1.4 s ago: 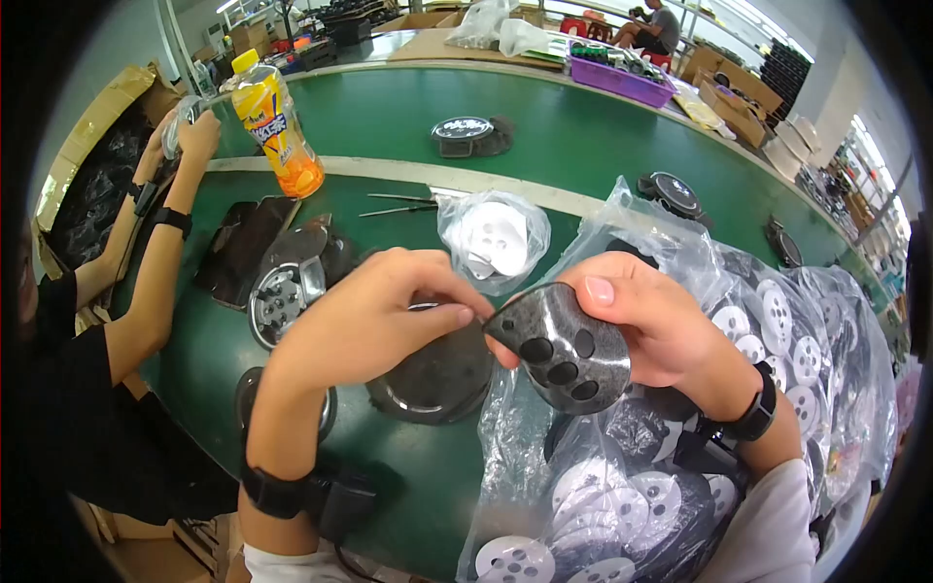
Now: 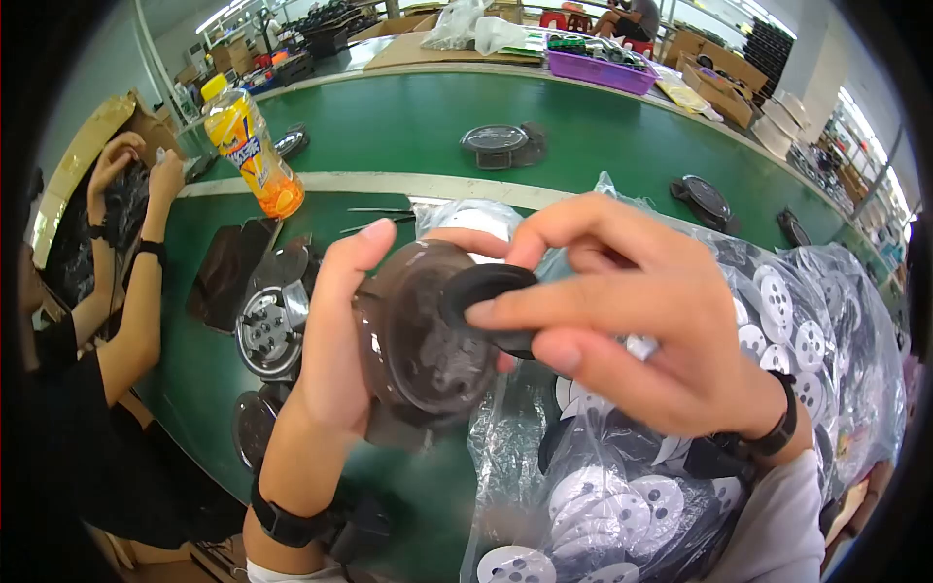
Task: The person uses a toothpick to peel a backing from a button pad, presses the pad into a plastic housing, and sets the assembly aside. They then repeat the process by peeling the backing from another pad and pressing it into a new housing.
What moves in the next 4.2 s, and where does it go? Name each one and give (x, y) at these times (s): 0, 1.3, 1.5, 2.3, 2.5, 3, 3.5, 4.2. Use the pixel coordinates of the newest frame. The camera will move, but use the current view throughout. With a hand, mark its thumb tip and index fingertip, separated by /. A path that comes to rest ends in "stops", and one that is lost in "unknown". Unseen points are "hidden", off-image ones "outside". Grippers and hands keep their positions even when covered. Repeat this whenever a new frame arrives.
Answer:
smoky translucent plastic housing: (426, 338) (438, 363) (444, 359) (444, 360) (450, 365) (470, 379) (487, 359) (486, 285)
black round button pad: (493, 306) (475, 355) (480, 356) (485, 368) (488, 375) (489, 396) (503, 374) (504, 292)
wooden toothpick: hidden (608, 355) (611, 360) (610, 375) (616, 363) hidden hidden hidden
left hand: (376, 205)/(507, 242) (384, 247)/(511, 269) (391, 246)/(515, 262) (369, 260)/(512, 267) (349, 259)/(512, 267) (371, 275)/(446, 295) (454, 394)/(574, 298) (514, 314)/(491, 195)
right hand: (558, 347)/(502, 303) (531, 395)/(483, 352) (529, 401)/(489, 353) (528, 406)/(485, 357) (546, 378)/(484, 358) (559, 355)/(502, 337) (554, 354)/(542, 263) (569, 275)/(577, 258)

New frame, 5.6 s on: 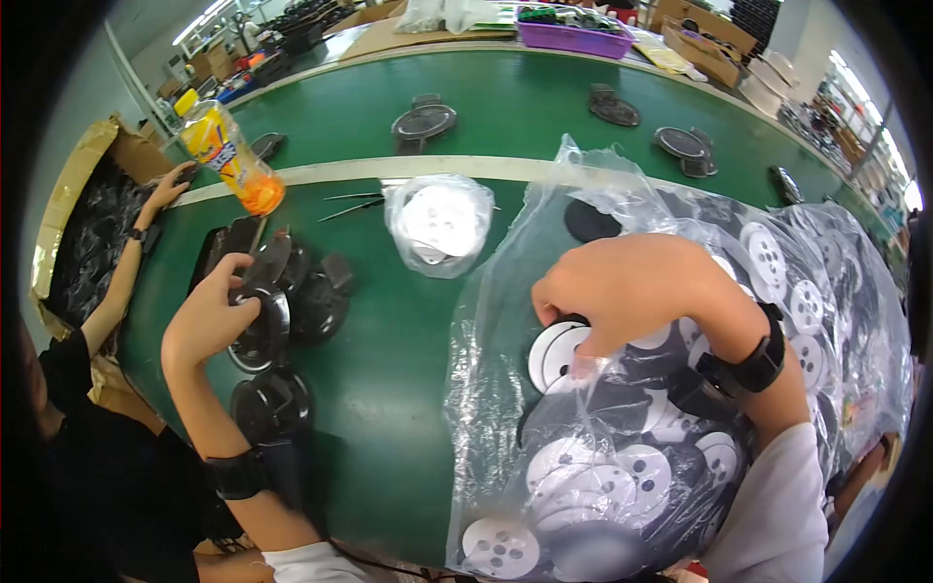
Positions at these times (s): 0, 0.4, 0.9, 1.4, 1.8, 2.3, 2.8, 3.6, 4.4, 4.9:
smoky translucent plastic housing: (259, 326) (272, 311) (378, 286) (354, 270) (361, 264) (378, 265) (452, 292) (356, 224) (398, 284) (435, 284)
black round button pad: hidden hidden hidden hidden hidden hidden (511, 143) (458, 259) (476, 227) (520, 174)
stack of white-backed button pads: (561, 357) (543, 277) (526, 325) (540, 365) (508, 349) (535, 342) (486, 160) (443, 269) (457, 238) (495, 186)
wooden toothpick: hidden hidden hidden hidden hidden hidden (596, 108) (531, 221) hidden hidden
left hand: (256, 305)/(251, 269) (253, 272)/(264, 242) (343, 228)/(366, 212) (312, 212)/(330, 193) (355, 233)/(349, 176) (383, 233)/(383, 177) (434, 281)/(465, 258) (383, 254)/(395, 209) (314, 231)/(409, 188) (426, 271)/(401, 195)
right hand: (590, 354)/(572, 316) (557, 282)/(552, 259) (520, 324)/(504, 299) (532, 353)/(520, 326) (504, 348)/(492, 315) (540, 363)/(519, 331) (532, 118)/(483, 136) (460, 228)/(439, 246) (479, 196)/(438, 199) (524, 126)/(469, 143)

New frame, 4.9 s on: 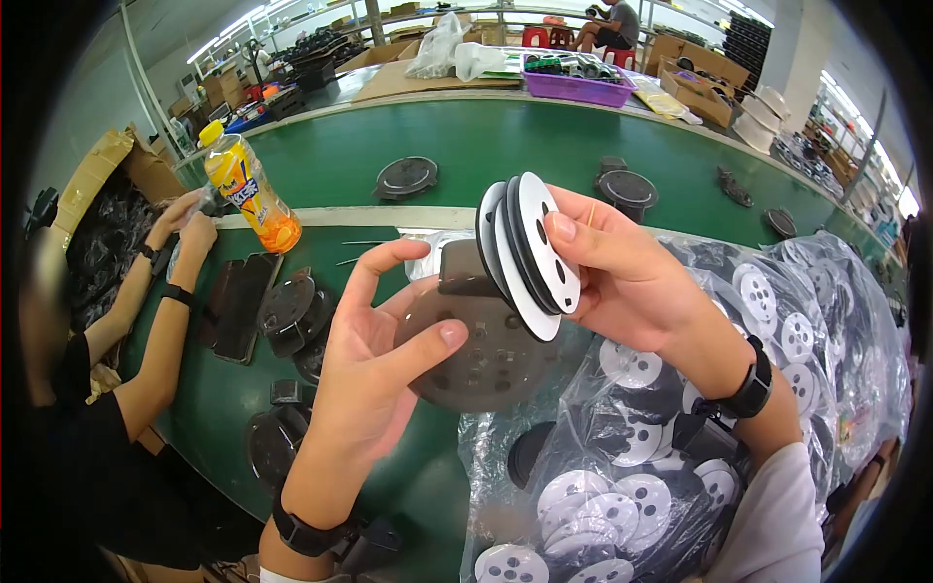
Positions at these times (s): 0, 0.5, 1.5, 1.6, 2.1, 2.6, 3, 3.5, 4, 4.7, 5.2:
smoky translucent plastic housing: (474, 335) (497, 378) (511, 364) (515, 363) (523, 358) (523, 357) (506, 368) (497, 375) (488, 382) (487, 381) (492, 396)
black round button pad: (545, 243) (512, 308) (444, 327) (447, 327) (449, 340) (456, 338) (453, 331) (455, 349) (458, 341) (455, 325) (464, 323)
stack of white-backed button pads: (526, 255) (507, 302) (453, 317) (455, 318) (457, 329) (462, 328) (461, 314) (462, 328) (465, 320) (461, 308) (487, 278)
white backing paper with holes: hidden hidden (444, 328) (447, 329) (449, 341) (456, 339) (453, 332) (458, 350) (462, 341) (463, 326) (459, 355)
wooden toothpick: hidden (601, 253) (541, 282) (528, 289) (527, 283) (528, 287) hidden hidden hidden (538, 306) (539, 291)
left hand: (462, 323)/(437, 254) (477, 345)/(500, 291) (446, 359)/(458, 297) (447, 361)/(457, 300) (457, 371)/(453, 303) (465, 361)/(459, 301) (463, 348)/(466, 312) (476, 351)/(469, 315) (477, 355)/(472, 325) (481, 343)/(478, 328) (360, 295)/(470, 281)
right hand: (551, 204)/(501, 214) (517, 319)/(495, 230) (579, 268)/(570, 247) (581, 270)/(568, 254) (570, 279)/(559, 260) (576, 284)/(561, 265) (544, 321)/(553, 279) (520, 341)/(547, 303) (504, 328)/(544, 297) (500, 317)/(523, 297) (530, 348)/(508, 331)

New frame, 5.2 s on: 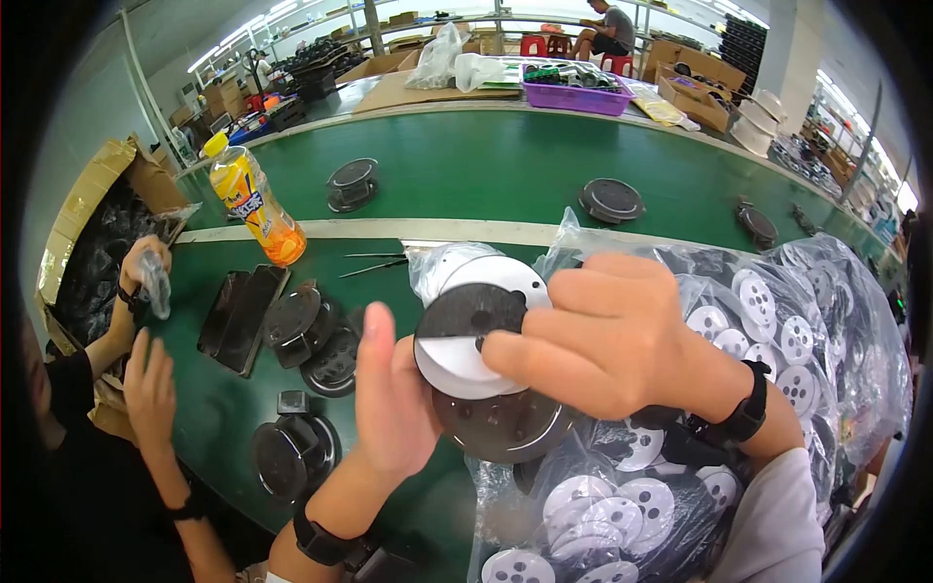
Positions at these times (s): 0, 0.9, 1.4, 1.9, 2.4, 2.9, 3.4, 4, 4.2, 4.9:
smoky translucent plastic housing: (499, 405) (369, 304) (385, 319) (484, 408) (487, 404) (460, 446) (392, 456) (349, 349) (499, 385) (450, 348)
black round button pad: (471, 335) (317, 278) (333, 282) (474, 364) (477, 375) (555, 231) (551, 230) (550, 282) (542, 298) (497, 312)
stack of white-backed button pads: (493, 291) (323, 244) (317, 246) (476, 303) (481, 316) (493, 402) (441, 411) (424, 406) stops
white-backed round button pad: hidden hidden hidden hidden hidden (497, 396) (446, 405) (432, 397) (432, 397) hidden
white backing paper with holes: (466, 366) (491, 288) hidden hidden hidden hidden hidden hidden hidden hidden
wooden toothpick: (543, 303) (544, 283) (541, 290) (538, 299) (534, 309) (617, 178) (620, 177) (613, 204) (604, 232) (567, 329)
left hand: (371, 310)/(476, 295) (279, 273)/(313, 250) (291, 280)/(325, 252) (450, 332)/(484, 314) (441, 306)/(487, 301) (483, 365)/(499, 383) (440, 395)/(397, 411) (354, 323)/(335, 328) (428, 296)/(501, 317) (480, 346)/(473, 349)
right hand: (535, 358)/(514, 343) (529, 279)/(536, 272) (459, 278)/(468, 258) (513, 293)/(496, 243) (505, 350)/(497, 304) (601, 195)/(541, 186) (600, 194)/(549, 185) (573, 234)/(545, 223) (614, 291)/(607, 270) (523, 361)/(503, 252)

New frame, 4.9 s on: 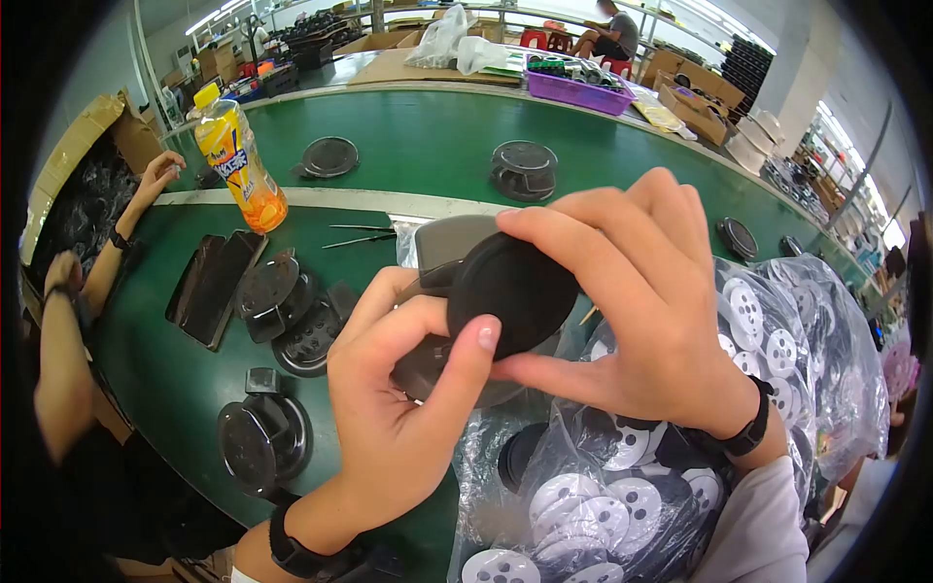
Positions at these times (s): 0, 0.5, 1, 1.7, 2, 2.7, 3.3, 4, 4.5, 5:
smoky translucent plastic housing: (455, 328) (405, 330) (394, 316) (418, 318) (523, 354) (434, 271) (385, 322) (460, 298) (478, 291) (502, 286)
black round button pad: (512, 291) (482, 310) (500, 320) (518, 278) (561, 257) (547, 248) (488, 291) (506, 288) (532, 286) (540, 295)
wooden toothpick: (588, 315) (587, 330) (679, 286) (647, 256) (662, 240) (692, 342) (670, 387) (644, 372) (627, 357) (627, 356)
left hand: (490, 328)/(480, 331) (471, 325)/(457, 322) (426, 332)/(431, 255) (357, 285)/(398, 236) (458, 303)/(453, 306) (450, 322)/(388, 260) (514, 421)/(472, 307) (483, 373)/(436, 279) (486, 363)/(431, 254) (509, 374)/(461, 267)
right hand: (531, 348)/(530, 224) (539, 353)/(512, 232) (567, 309)/(560, 258) (574, 250)/(530, 231) (611, 226)/(537, 223) (625, 280)/(552, 232) (598, 316)/(525, 255) (595, 321)/(518, 264) (570, 318)/(516, 257) (537, 356)/(518, 257)

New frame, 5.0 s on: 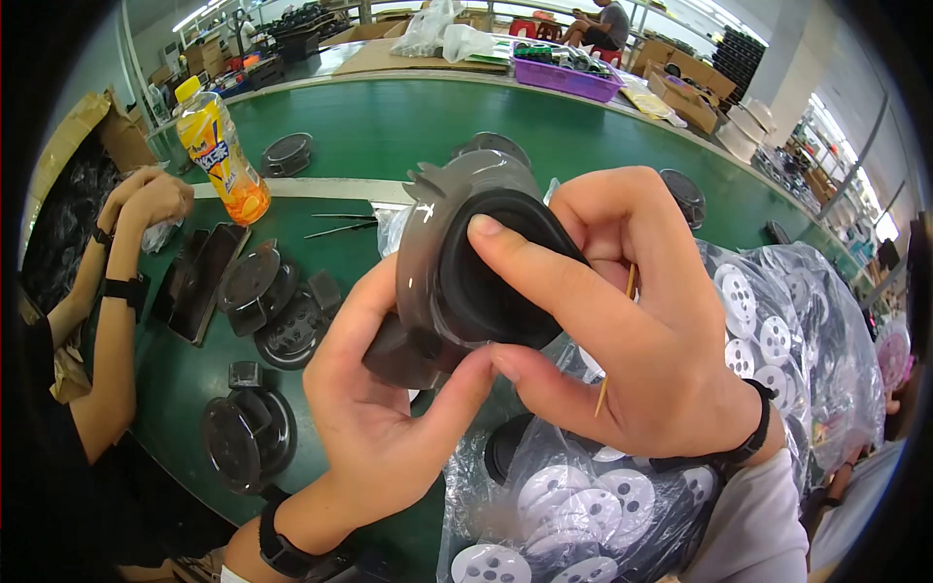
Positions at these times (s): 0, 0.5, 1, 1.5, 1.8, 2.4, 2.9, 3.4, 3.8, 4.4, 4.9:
smoky translucent plastic housing: (466, 262) (488, 270) (480, 246) (542, 144) (612, 139) (651, 141) stops
black round button pad: (507, 270) (512, 267) (487, 254) (557, 144) (614, 139) (651, 139) stops
white-backed round button pad: hidden hidden (392, 371) (392, 371) (392, 371) (393, 351) (433, 321) (374, 305) (382, 308) (428, 326) (430, 329)
wooden toothpick: (615, 343) (606, 318) hidden hidden hidden (493, 301) (484, 290) (473, 303) (476, 302) (486, 290) (486, 313)
left hand: (489, 363)/(434, 248) (482, 330)/(450, 244) (447, 327)/(422, 227) (402, 262)/(379, 199) (364, 253)/(365, 221) (382, 359)/(369, 336) (421, 296)/(409, 278) (387, 283)/(375, 258) (395, 295)/(373, 259) (453, 330)/(413, 273) (453, 338)/(425, 291)
right hand: (518, 343)/(493, 235) (543, 307)/(504, 225) (558, 242)/(571, 137) (596, 151)/(573, 156) (628, 136)/(639, 124) (522, 316)/(527, 322) (513, 294)/(509, 285) (528, 305)/(481, 294) (540, 304)/(479, 292) (568, 295)/(501, 274) (560, 309)/(507, 297)

